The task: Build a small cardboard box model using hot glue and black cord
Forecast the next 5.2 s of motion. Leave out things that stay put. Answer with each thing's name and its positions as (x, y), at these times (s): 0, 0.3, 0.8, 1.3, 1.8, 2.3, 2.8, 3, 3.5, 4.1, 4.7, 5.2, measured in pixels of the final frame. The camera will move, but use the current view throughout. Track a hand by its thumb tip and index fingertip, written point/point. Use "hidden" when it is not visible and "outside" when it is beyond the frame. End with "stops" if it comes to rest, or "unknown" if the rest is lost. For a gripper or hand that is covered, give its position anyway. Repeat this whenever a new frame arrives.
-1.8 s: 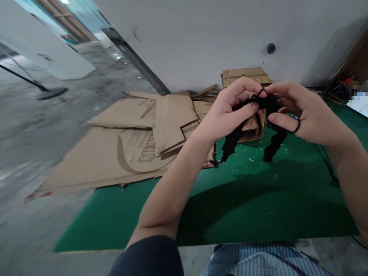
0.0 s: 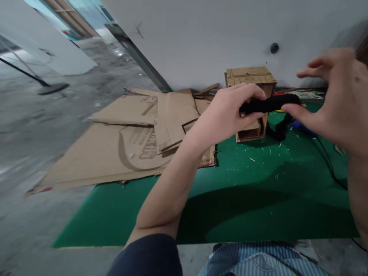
black cord bundle: (275, 103) (276, 104) (278, 102) (280, 104) (276, 109) (273, 111) (280, 115) (282, 119) (285, 131) (278, 119) (289, 106) (324, 90)
left hand: (261, 114)/(265, 103) (262, 106)/(261, 83) (260, 93)/(266, 97) (251, 97)/(251, 104) (257, 105)/(261, 107) (256, 111)/(264, 106) (255, 103)/(257, 110) (253, 101)/(255, 108) (266, 117)/(259, 125) (246, 111)/(250, 102) (227, 57)/(226, 69) (302, 165)/(302, 123)
right hand: (279, 111)/(290, 75) (273, 115)/(267, 104) (274, 109)/(273, 115) (272, 115)/(270, 108) (272, 115)/(264, 106) (273, 114)/(267, 105) (273, 122)/(265, 116) (271, 127)/(265, 125) (271, 145)/(275, 145) (278, 128)/(284, 135) (277, 100)/(282, 117) (352, 48)/(328, 50)

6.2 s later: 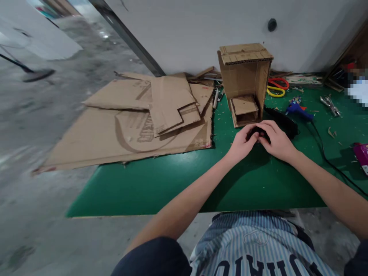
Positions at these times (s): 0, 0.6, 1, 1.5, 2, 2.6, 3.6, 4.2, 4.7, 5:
black cord bundle: (282, 124) (283, 122) (281, 122) (281, 124) (281, 124) (280, 124) (279, 124) (278, 124) (272, 129) (270, 128)
left hand: (257, 134)/(260, 125) (248, 136)/(251, 128) (251, 135)/(249, 127) (252, 134)/(245, 126) (251, 131)/(244, 126) (248, 127)/(241, 121) (257, 139)/(249, 137) (258, 136)/(250, 133) (260, 139)/(254, 136) (262, 144)/(261, 141)
right hand: (260, 136)/(254, 126) (258, 135)/(256, 129) (263, 130)/(256, 128) (260, 134)/(256, 130) (259, 134)/(256, 137) (259, 133)/(257, 135) (255, 138)/(255, 134) (254, 141)/(257, 135) (263, 136)/(262, 131) (261, 129)/(261, 131)

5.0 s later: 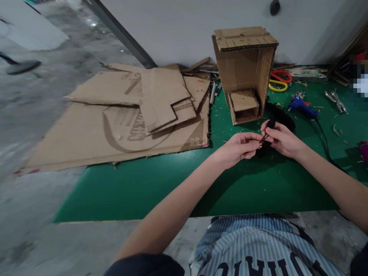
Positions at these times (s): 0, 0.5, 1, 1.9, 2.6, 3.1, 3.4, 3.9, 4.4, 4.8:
black cord bundle: (273, 127) (271, 128) (271, 132) (278, 128) (281, 126) (281, 127) (282, 127) (281, 126) (280, 125) (278, 127)
left hand: (265, 145)/(263, 141) (256, 146)/(258, 144) (239, 126)/(237, 132) (218, 104)/(213, 115) (187, 95)/(193, 114) (213, 138)/(207, 144) (191, 111)/(186, 125) (192, 119)/(178, 129) (187, 110)/(174, 123) (186, 103)/(173, 120)
right hand: (263, 129)/(263, 130) (261, 135)/(261, 123) (267, 136)/(264, 128) (264, 136)/(267, 128) (260, 141)/(265, 137) (260, 150)/(262, 145) (260, 148)/(266, 143) (260, 138)/(260, 137) (263, 140)/(257, 136) (265, 146)/(264, 145)

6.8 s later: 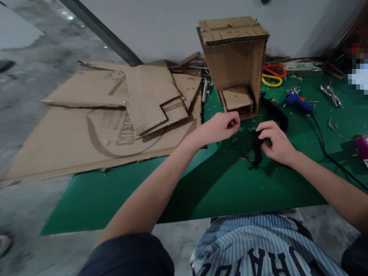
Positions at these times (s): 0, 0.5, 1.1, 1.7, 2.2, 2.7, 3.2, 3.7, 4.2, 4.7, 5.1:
black cord bundle: (267, 129) (274, 121) (263, 129) (266, 131) (261, 135) (261, 135) (260, 120) (261, 134) (258, 134) (252, 134) (250, 135)
cardboard box model: (235, 68) (235, 68) (235, 68) (235, 68) (235, 68) (235, 68) (235, 68) (235, 68) (226, 70) stops
left hand: (237, 128)/(236, 129) (264, 155)/(260, 158) (243, 103)/(238, 108) (249, 131)/(252, 135) (243, 121)/(242, 127) (249, 141)/(249, 143) (255, 123)/(249, 138) (224, 88)/(248, 99) (224, 96)/(232, 87) (189, 105)/(199, 111) (187, 124)/(186, 128)
right hand: (261, 138)/(256, 139) (256, 125)/(251, 125) (254, 133)/(251, 127) (257, 137)/(251, 138) (252, 141)/(254, 141) (265, 139)/(262, 136) (265, 122)/(265, 119) (257, 138)/(257, 134) (261, 139)/(259, 140) (261, 139)/(254, 134) (259, 137)/(252, 134)

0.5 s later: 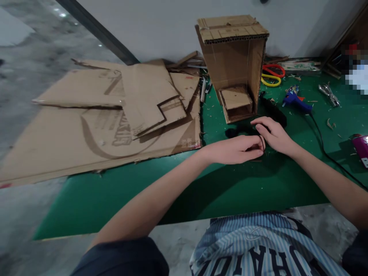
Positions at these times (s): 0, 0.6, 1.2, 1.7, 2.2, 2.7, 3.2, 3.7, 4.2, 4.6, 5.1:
black cord bundle: (273, 121) (263, 129) (265, 131) (260, 135) (261, 135) (260, 120) (261, 133) (257, 134) (252, 134) (250, 135) (259, 135)
left hand: (264, 155)/(259, 158) (242, 103)/(238, 108) (249, 131)/(252, 134) (243, 121)/(242, 127) (248, 141)/(248, 143) (255, 123)/(249, 138) (223, 88)/(248, 99) (224, 96)/(232, 87) (188, 105)/(198, 111) (186, 124)/(184, 128) (250, 133)/(249, 137)
right hand: (255, 125)/(251, 125) (253, 133)/(251, 127) (257, 137)/(251, 138) (252, 141)/(254, 141) (264, 139)/(262, 135) (264, 122)/(265, 119) (257, 138)/(257, 134) (261, 139)/(259, 140) (260, 138)/(253, 134) (258, 137)/(252, 134) (258, 137)/(256, 137)

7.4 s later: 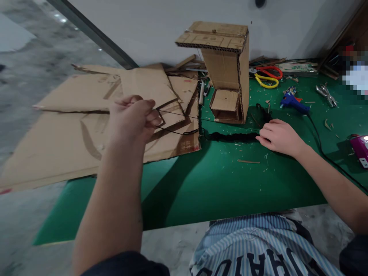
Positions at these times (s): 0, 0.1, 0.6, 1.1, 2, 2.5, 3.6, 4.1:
black cord bundle: (250, 137) (250, 137) (254, 135) (248, 134) (268, 132) (269, 129) (270, 121) (271, 121)
left hand: (161, 109)/(131, 113) (157, 108)/(129, 112) (156, 111)/(133, 113) (194, 110)/(179, 116) (210, 131)/(207, 131) (203, 124)/(181, 128) (184, 121)/(165, 123) (189, 121)/(188, 124)
right hand: (256, 136)/(262, 139) (257, 134)/(263, 139) (264, 130)/(269, 135) (248, 145)/(251, 143) (227, 139)/(223, 138) (226, 141)/(235, 143) (249, 141)/(255, 143) (249, 145)/(255, 142)

